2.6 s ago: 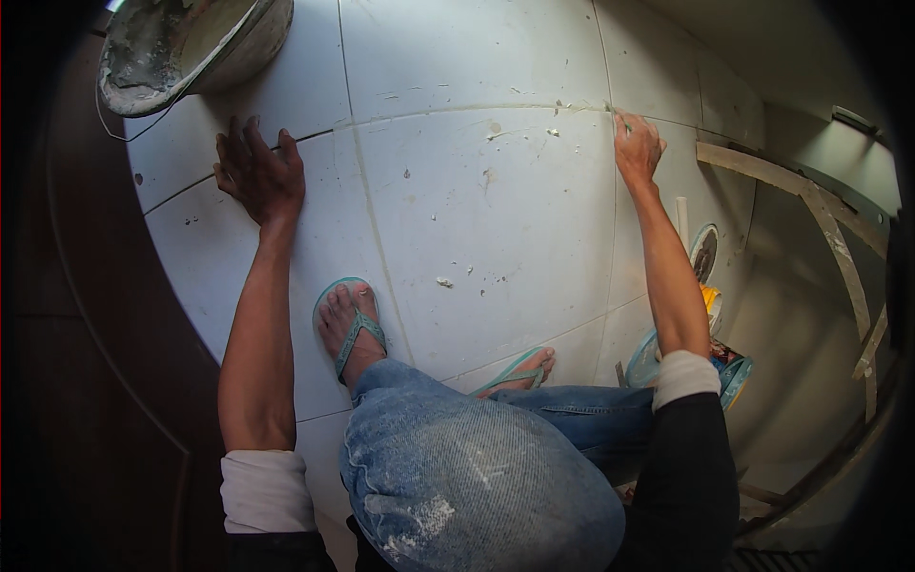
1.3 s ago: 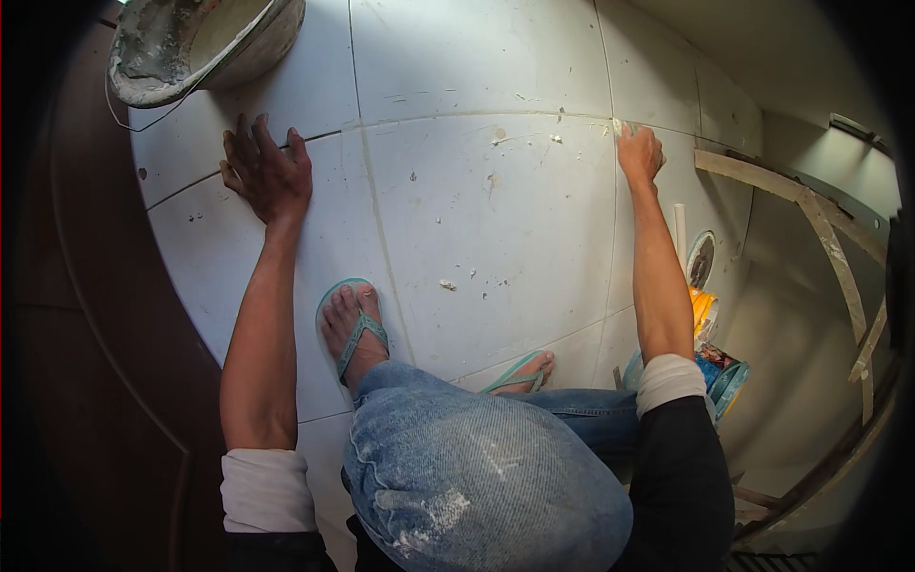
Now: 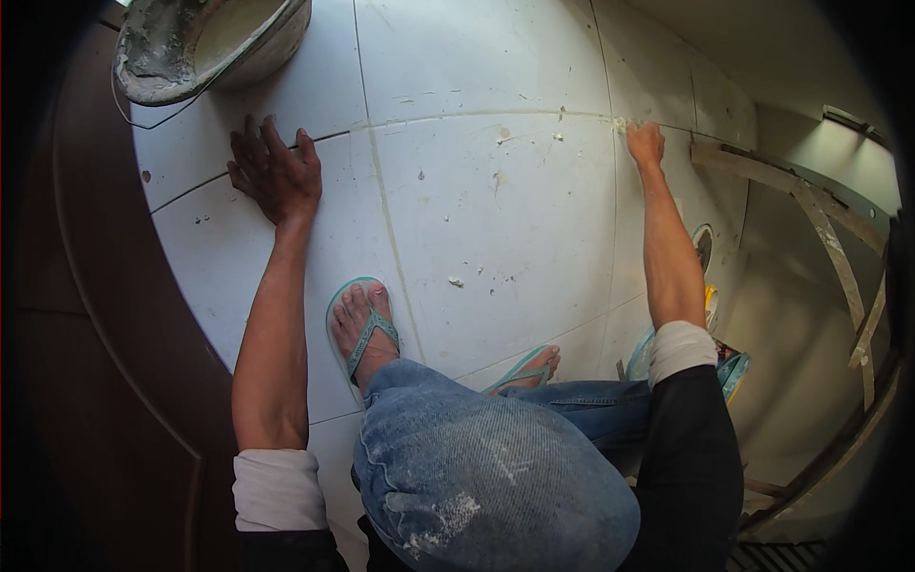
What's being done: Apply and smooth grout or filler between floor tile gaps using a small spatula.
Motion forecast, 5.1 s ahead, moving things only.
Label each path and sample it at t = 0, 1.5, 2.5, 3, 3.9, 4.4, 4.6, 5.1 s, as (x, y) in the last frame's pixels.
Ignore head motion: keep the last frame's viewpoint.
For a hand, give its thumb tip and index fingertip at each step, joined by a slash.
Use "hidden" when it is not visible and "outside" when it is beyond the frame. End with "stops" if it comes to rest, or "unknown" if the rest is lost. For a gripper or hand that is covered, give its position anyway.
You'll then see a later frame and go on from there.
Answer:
small green-handled spatula: (623, 127) (627, 125) (610, 118) (585, 141) (537, 110) (567, 118) (538, 129) (506, 117)
right hand: (623, 119)/(636, 126) (622, 129)/(619, 122) (614, 120)/(612, 116) (593, 139)/(590, 133) (544, 114)/(551, 115) (570, 130)/(565, 121) (555, 136)/(551, 132) (511, 122)/(516, 127)

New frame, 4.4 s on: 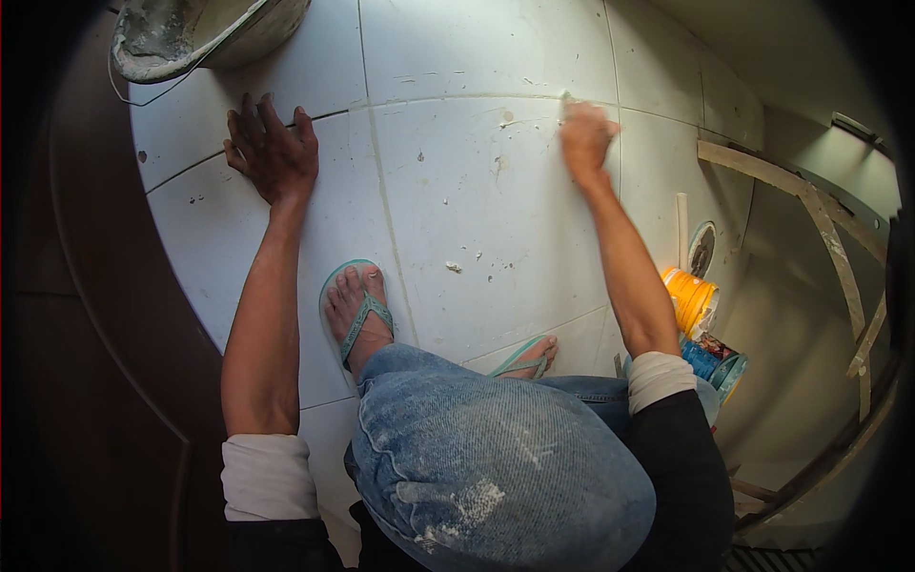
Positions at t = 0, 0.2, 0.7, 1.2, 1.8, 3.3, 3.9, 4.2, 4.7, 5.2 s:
small green-handled spatula: (569, 103) (539, 113) (506, 100) (575, 110) (511, 126) (494, 87) (498, 127) (498, 138) (539, 118) (562, 91)
right hand: (571, 115)/(566, 106) (556, 121)/(552, 117) (511, 105)/(516, 110) (577, 111)/(584, 114) (532, 131)/(522, 126) (508, 88)/(489, 80) (511, 127)/(492, 122) (517, 133)/(493, 127) (543, 118)/(528, 111) (565, 100)/(553, 92)

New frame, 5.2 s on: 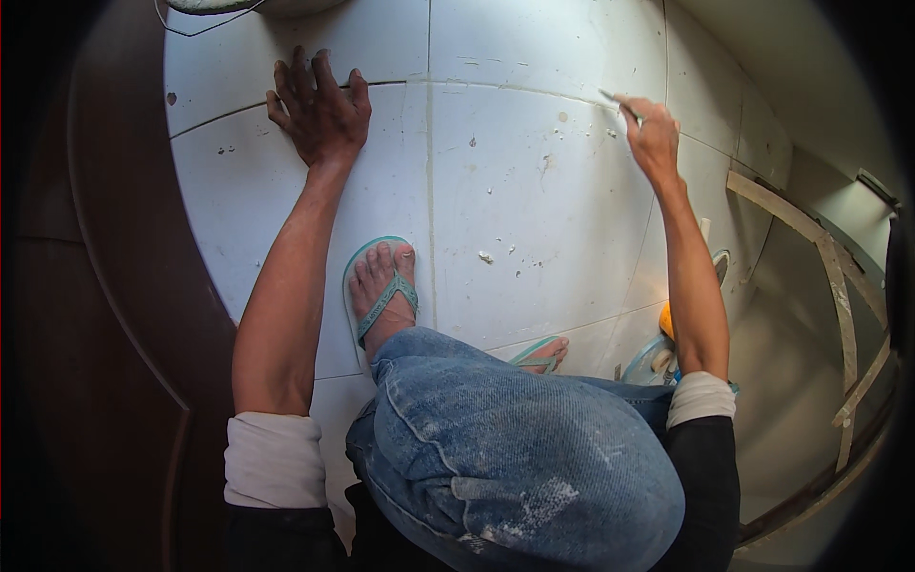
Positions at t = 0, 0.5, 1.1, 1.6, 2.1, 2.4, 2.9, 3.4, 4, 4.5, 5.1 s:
small green-handled spatula: (619, 103) (623, 106) (572, 144) (590, 143) (592, 128) (569, 153) (585, 150) (569, 117) (554, 86) (537, 105) (529, 119)
right hand: (621, 113)/(610, 102) (625, 112)/(618, 102) (588, 148)/(574, 127) (601, 138)/(590, 128) (596, 134)/(585, 121) (588, 158)/(573, 129) (597, 146)/(584, 138) (576, 122)/(561, 111) (573, 99)/(554, 89) (561, 114)/(537, 101) (545, 118)/(525, 111)

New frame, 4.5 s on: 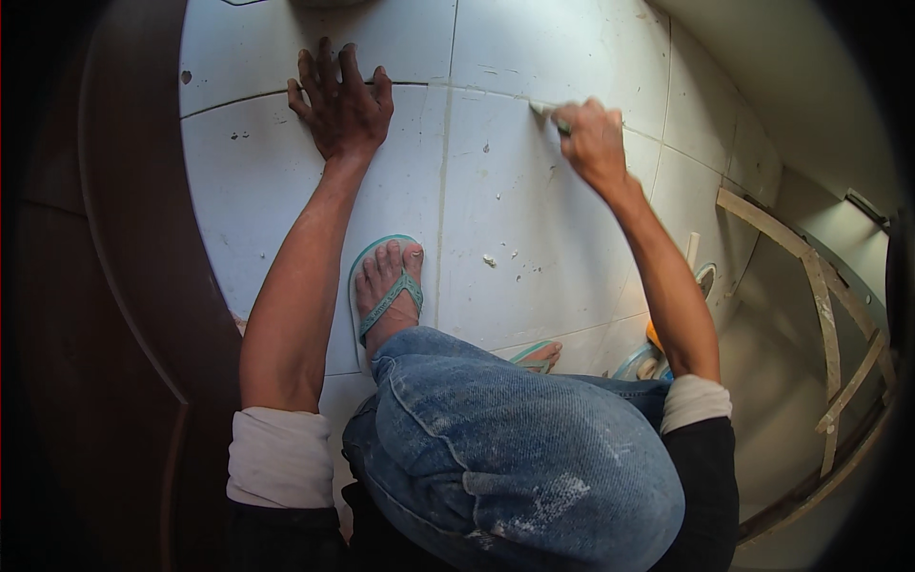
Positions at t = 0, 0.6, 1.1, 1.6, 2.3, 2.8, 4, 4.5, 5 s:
small green-handled spatula: (550, 117) (543, 130) (537, 94) (521, 104) (538, 99) (510, 74) (532, 69) (491, 75) (491, 196)
left hand: (379, 70)/(352, 46) (378, 69)/(349, 46) (379, 72)/(355, 49) (381, 70)/(359, 48) (308, 79)/(280, 66) stops
right hand: (572, 128)/(550, 113) (558, 131)/(539, 122) (552, 110)/(529, 97) (543, 123)/(524, 99) (550, 114)/(528, 96) (527, 98)/(506, 84) (546, 91)/(523, 76) (511, 82)/(491, 73) (522, 192)/(498, 178)

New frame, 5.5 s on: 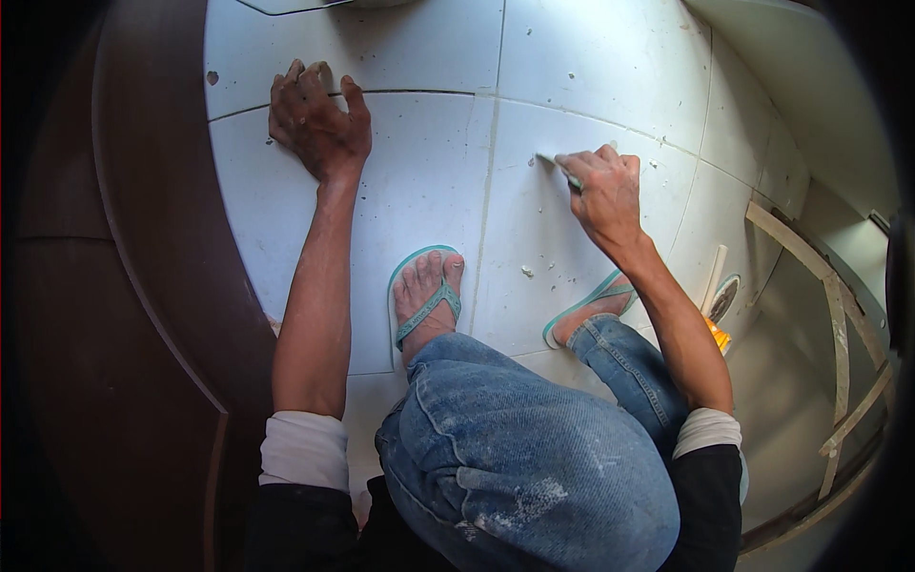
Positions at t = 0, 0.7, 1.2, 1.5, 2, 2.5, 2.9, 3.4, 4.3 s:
small green-handled spatula: (560, 169) (565, 148) (545, 161) (575, 103) outside outside (653, 112) (642, 129) (649, 159)
grout bucket with wire handle: (350, 3) (350, 3) (350, 3) (350, 3) outside outside outside outside outside
left hand: (348, 78)/(319, 67) (354, 80)/(327, 66) (348, 82)/(319, 68) (356, 78)/(327, 63) outside/(390, 4) outside (311, 1)/outside (352, 46)/(316, 40) (348, 52)/(321, 45)
right hand: (582, 173)/(562, 152) (591, 154)/(567, 138) (570, 155)/(547, 146) (592, 117)/(572, 104) (611, 7)/outside (560, 19)/outside (656, 114)/(654, 101) (654, 144)/(645, 126) (658, 163)/(653, 149)

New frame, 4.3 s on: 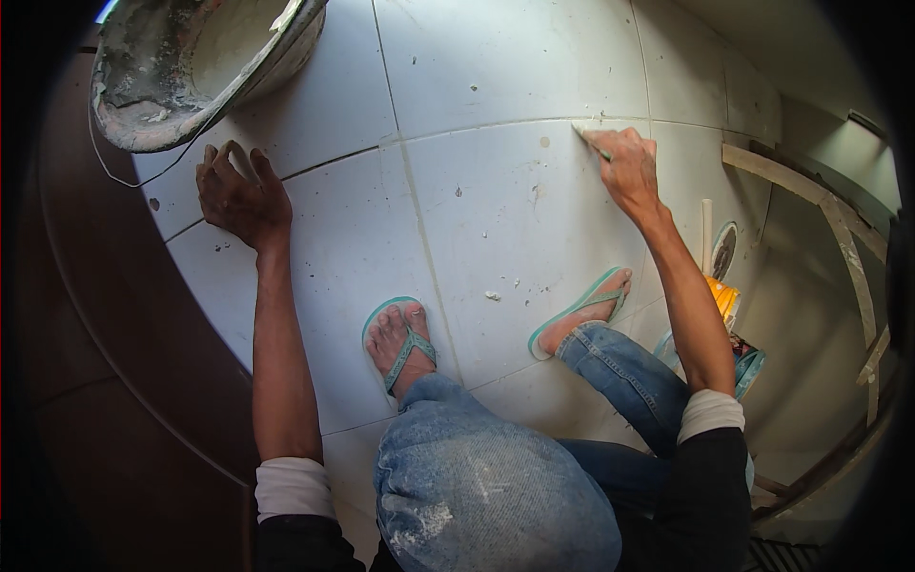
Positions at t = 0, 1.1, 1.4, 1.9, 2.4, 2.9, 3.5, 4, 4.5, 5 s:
small green-handled spatula: (590, 140) (552, 153) (571, 116) (572, 153) (587, 155) (593, 132) (552, 162) (549, 174) (556, 160) (561, 116)
right hand: (601, 141)/(592, 128) (564, 166)/(550, 146) (591, 135)/(572, 114) (586, 153)/(569, 141) (599, 161)/(581, 138) (595, 142)/(578, 127) (571, 174)/(549, 146) (566, 171)/(543, 154) (563, 164)/(542, 144) (582, 140)/(556, 110)

